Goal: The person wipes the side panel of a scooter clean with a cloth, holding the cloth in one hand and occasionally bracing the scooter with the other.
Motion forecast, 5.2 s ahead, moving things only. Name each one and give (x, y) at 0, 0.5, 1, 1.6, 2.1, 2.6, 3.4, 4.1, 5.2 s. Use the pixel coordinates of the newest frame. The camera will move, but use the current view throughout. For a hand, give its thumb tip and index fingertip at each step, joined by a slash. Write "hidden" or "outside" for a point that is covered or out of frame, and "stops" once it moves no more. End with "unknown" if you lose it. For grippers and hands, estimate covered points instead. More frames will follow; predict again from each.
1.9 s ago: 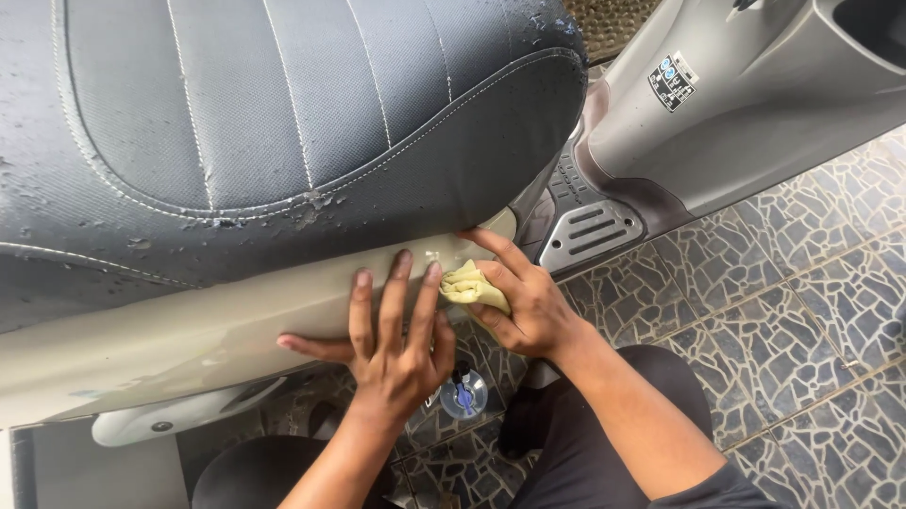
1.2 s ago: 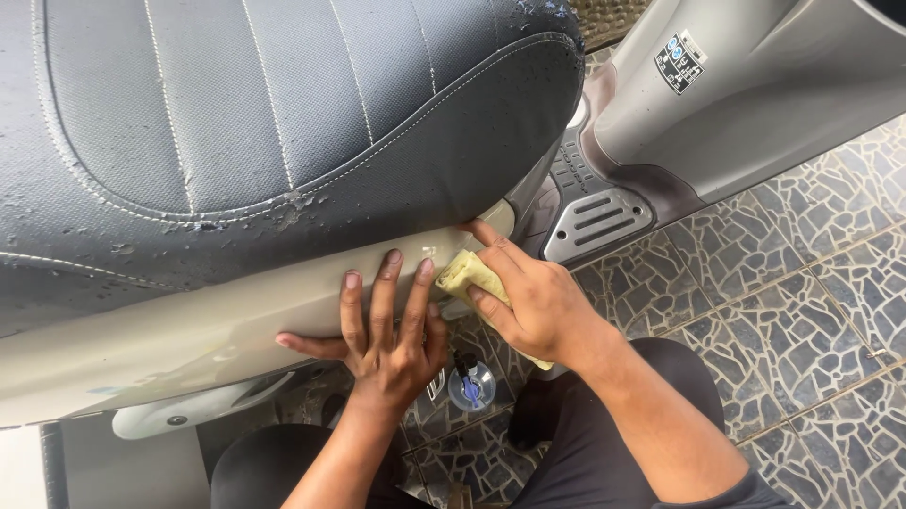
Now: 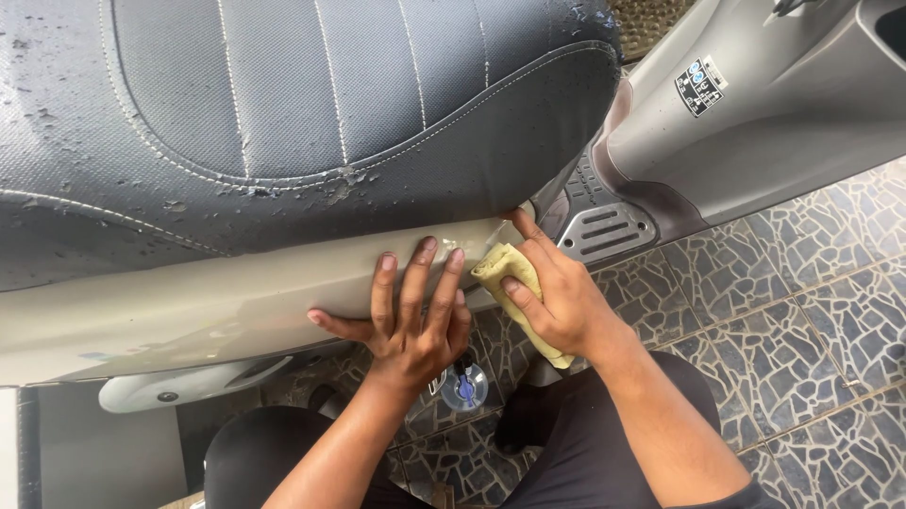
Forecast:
yellow cloth: (510, 280) (506, 281) (502, 284) (492, 294) (493, 289) (497, 287) (500, 297) (490, 303) (490, 268)
left hand: (452, 288)/(458, 251) (455, 286)/(456, 253) (458, 286)/(455, 252) (448, 286)/(454, 251) (455, 306)/(461, 253) (446, 293)/(463, 249) (448, 305)/(454, 253) (449, 306)/(456, 253) (360, 320)/(309, 290)
right hand: (509, 285)/(505, 254) (504, 291)/(500, 257) (499, 293)/(496, 265) (489, 306)/(483, 277) (487, 300)/(490, 277) (492, 292)/(502, 274) (494, 298)/(499, 283) (482, 306)/(483, 287) (469, 272)/(492, 261)

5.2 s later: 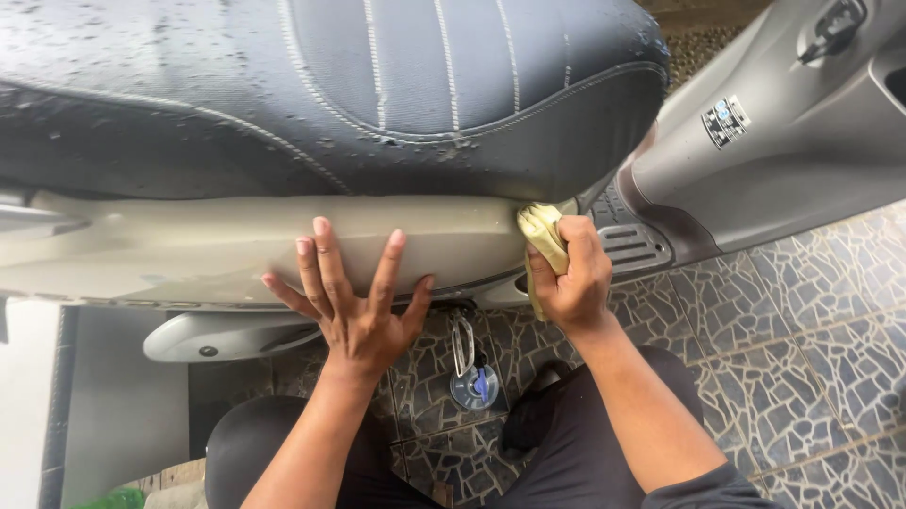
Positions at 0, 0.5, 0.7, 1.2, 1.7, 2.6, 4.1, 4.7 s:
yellow cloth: (544, 238) (386, 239) (213, 273) (419, 253) (463, 279) (512, 263) (178, 330) (460, 258)
left hand: (427, 270)/(400, 230) (327, 287)/(308, 245) (270, 282)/(197, 242) (275, 297)/(188, 256) (265, 303)/(178, 261) (230, 312)/(132, 283) (211, 310)/(108, 278) (320, 308)/(275, 269)
right hand: (526, 239)/(545, 233) (378, 236)/(401, 224) (213, 282)/(231, 255) (421, 256)/(444, 237) (450, 284)/(475, 277) (506, 259)/(527, 255) (184, 330)/(187, 301) (435, 252)/(474, 231)

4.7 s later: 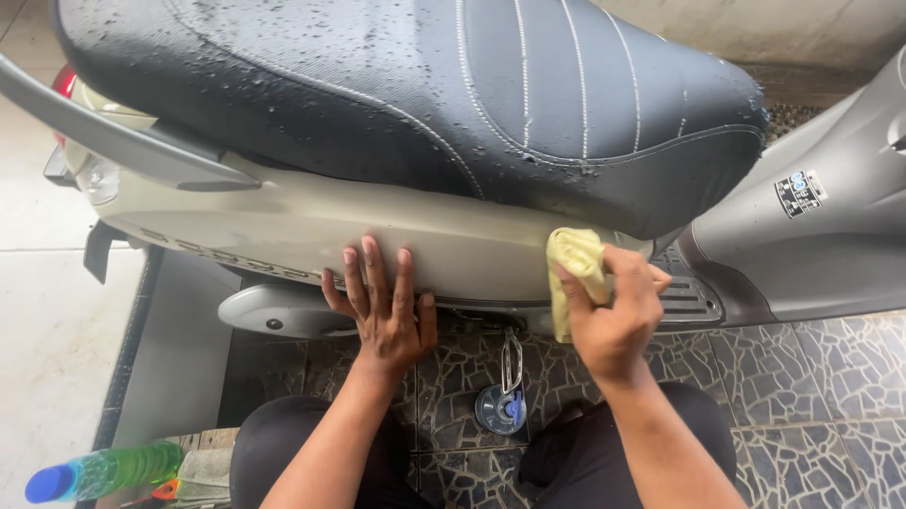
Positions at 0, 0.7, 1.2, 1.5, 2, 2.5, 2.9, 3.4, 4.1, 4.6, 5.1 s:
yellow cloth: (576, 269) (512, 236) (540, 241) (626, 282) (608, 334) (632, 339) (618, 338) (615, 344) (586, 353) (577, 361) (579, 359)
left hand: (428, 292)/(406, 248) (470, 293)/(448, 245) (456, 289)/(439, 244) (468, 296)/(439, 248) (616, 374)/(593, 326) (617, 360)/(625, 331) (604, 377)/(601, 363) (596, 384)/(588, 383) (560, 379)/(553, 371) (552, 381)/(546, 378) (557, 386)/(557, 373)
right hand: (555, 260)/(593, 248) (508, 233)/(516, 218) (555, 252)/(552, 234) (613, 280)/(631, 278) (609, 324)/(611, 311) (639, 355)/(625, 286) (626, 345)/(624, 306) (636, 341)/(624, 310) (592, 375)/(600, 320) (590, 388)/(595, 357) (609, 367)/(603, 343)

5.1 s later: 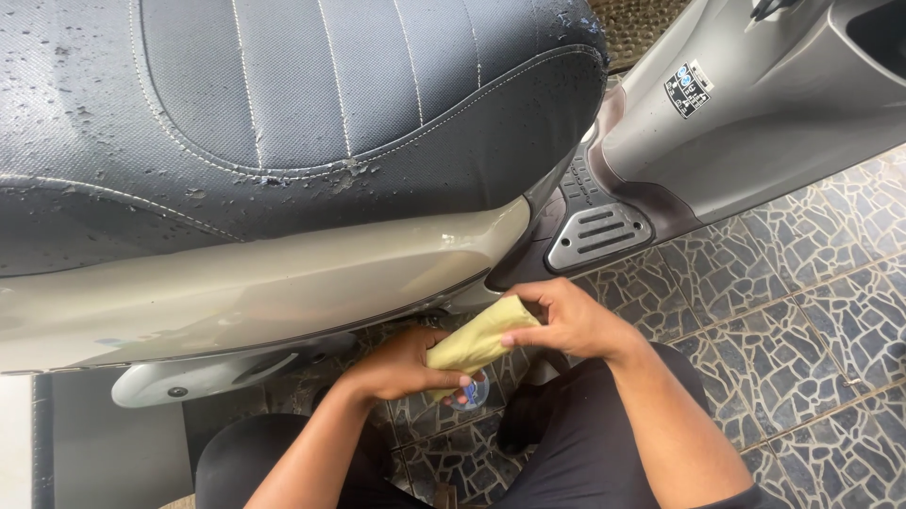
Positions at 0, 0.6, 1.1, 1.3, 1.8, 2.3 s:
yellow cloth: (478, 342) (488, 359) (494, 356) (518, 334) (548, 281) (535, 257)
left hand: (461, 379)/(465, 361) (495, 378)/(494, 344) (503, 354)/(504, 333) (515, 355)/(512, 337) (547, 310)/(533, 307) (518, 285)/(516, 298)
right hand: (506, 345)/(499, 318) (489, 339)/(513, 333) (486, 323)/(498, 308) (515, 303)/(527, 295) (569, 268)/(579, 249) (547, 264)/(555, 233)

